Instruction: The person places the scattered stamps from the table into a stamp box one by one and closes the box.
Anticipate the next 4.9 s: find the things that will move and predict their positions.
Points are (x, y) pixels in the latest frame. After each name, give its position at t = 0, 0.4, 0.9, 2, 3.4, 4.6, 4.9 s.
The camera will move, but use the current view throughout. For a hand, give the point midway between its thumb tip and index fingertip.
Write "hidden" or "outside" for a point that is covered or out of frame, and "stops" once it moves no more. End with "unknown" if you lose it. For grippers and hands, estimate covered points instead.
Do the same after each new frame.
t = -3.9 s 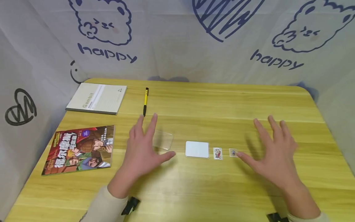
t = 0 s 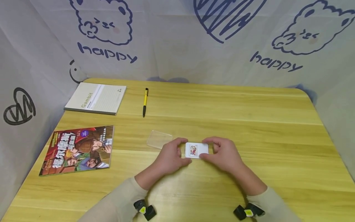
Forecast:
small tan stamp: (233, 154) (233, 154) (233, 154) (228, 153) (205, 150) stops
right hand: (198, 147) (214, 149) (230, 152) (224, 152) (202, 149) stops

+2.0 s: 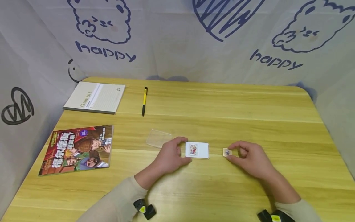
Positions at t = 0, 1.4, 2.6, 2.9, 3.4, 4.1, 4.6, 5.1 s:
small tan stamp: (227, 152) (205, 150) stops
left hand: (187, 148) (188, 148) (188, 148) (188, 148) (188, 148) (188, 147) (170, 143) (156, 136)
right hand: (223, 151) (202, 148) (200, 148) (201, 148) (202, 148) stops

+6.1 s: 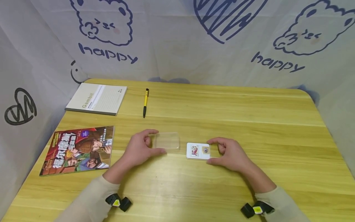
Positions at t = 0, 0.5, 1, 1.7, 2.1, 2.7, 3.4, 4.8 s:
clear plastic box lid: (167, 141) (184, 140) (196, 145) (199, 149) stops
left hand: (162, 140) (178, 140) (189, 144) (192, 148) stops

